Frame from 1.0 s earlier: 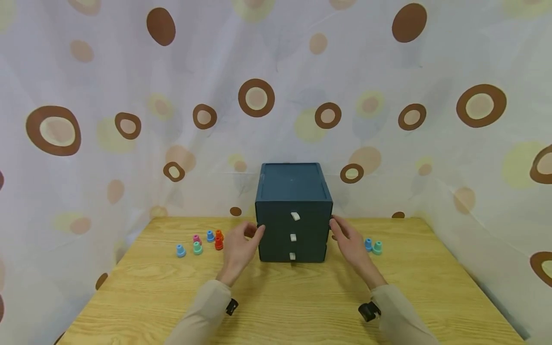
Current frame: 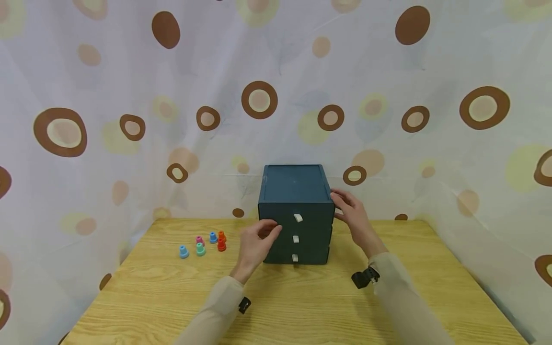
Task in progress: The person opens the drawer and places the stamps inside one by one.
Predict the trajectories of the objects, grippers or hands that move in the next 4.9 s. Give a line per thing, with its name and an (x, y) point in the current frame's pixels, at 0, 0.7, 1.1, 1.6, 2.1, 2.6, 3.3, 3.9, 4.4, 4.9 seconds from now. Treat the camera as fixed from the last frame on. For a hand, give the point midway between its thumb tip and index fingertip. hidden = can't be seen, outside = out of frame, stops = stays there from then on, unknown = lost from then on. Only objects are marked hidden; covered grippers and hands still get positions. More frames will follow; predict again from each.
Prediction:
dark blue drawer with white pull tab: (297, 214) (297, 214) (297, 213) (298, 214) (298, 220) (298, 227) (299, 235) (300, 240) (300, 245) (301, 247)
left hand: (287, 224) (302, 219) (306, 216) (307, 218) (309, 226) (309, 234) (310, 245) (309, 250) (310, 254) (310, 257)

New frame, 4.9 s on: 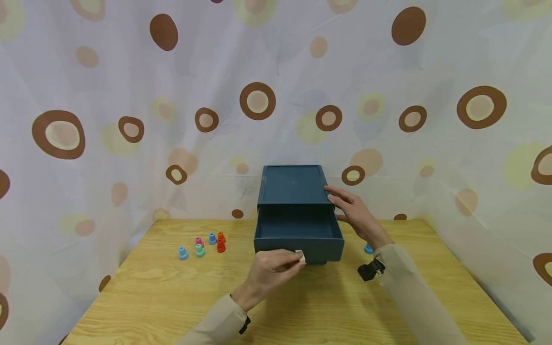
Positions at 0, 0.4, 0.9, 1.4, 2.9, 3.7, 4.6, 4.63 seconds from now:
left hand: (309, 257) (309, 257) (298, 259) (272, 262) (227, 243) (194, 233) (196, 242) (196, 243)

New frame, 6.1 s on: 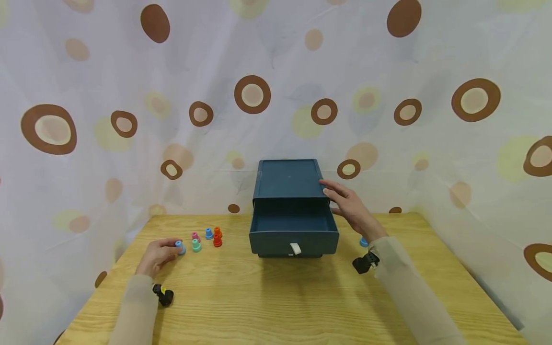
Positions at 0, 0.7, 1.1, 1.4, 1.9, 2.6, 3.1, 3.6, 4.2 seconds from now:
light blue stamp: (180, 247) (180, 239) (182, 232) (186, 227) (202, 219) (215, 214) (222, 211) (229, 208) (249, 204)
left hand: (193, 241) (192, 233) (195, 226) (199, 221) (213, 214) (225, 210) (232, 205) (240, 202) (259, 199)

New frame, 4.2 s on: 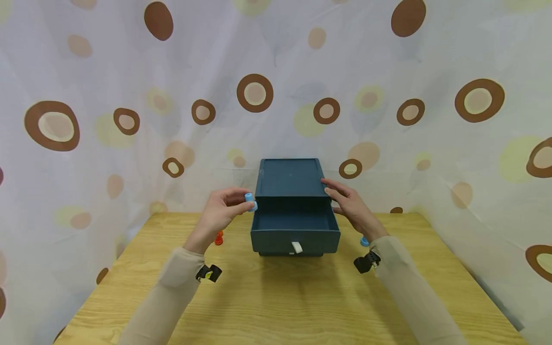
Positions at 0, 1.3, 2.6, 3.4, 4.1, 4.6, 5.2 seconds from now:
light blue stamp: (251, 202) (294, 210) (300, 215) (303, 219) stops
left hand: (261, 197) (302, 206) (308, 210) (306, 207) (289, 199) (270, 201) (241, 208)

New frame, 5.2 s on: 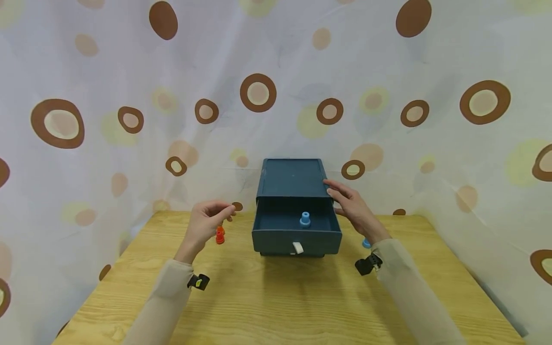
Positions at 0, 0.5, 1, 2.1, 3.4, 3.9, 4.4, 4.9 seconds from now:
mint green stamp: (199, 242) (199, 242) (199, 242) (199, 242) (198, 246) (199, 243) (204, 236) (209, 225)
left hand: (243, 208) (234, 211) (225, 217) (210, 225) (211, 240) (212, 239) (216, 229) (220, 219)

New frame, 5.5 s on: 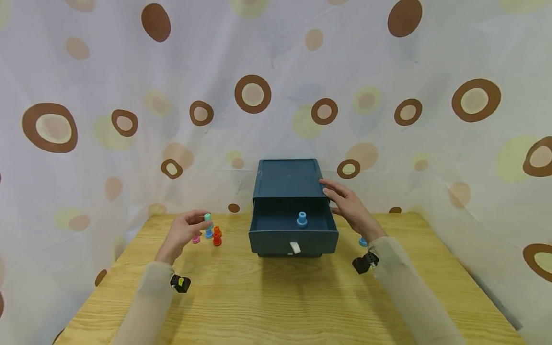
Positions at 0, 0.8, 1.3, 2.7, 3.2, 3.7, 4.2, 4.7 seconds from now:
mint green stamp: (209, 221) (219, 213) (230, 207) (261, 204) (269, 202) (282, 205) (285, 206) (287, 214)
left hand: (220, 216) (230, 207) (240, 202) (271, 199) (279, 197) (290, 202) (294, 202) (296, 210)

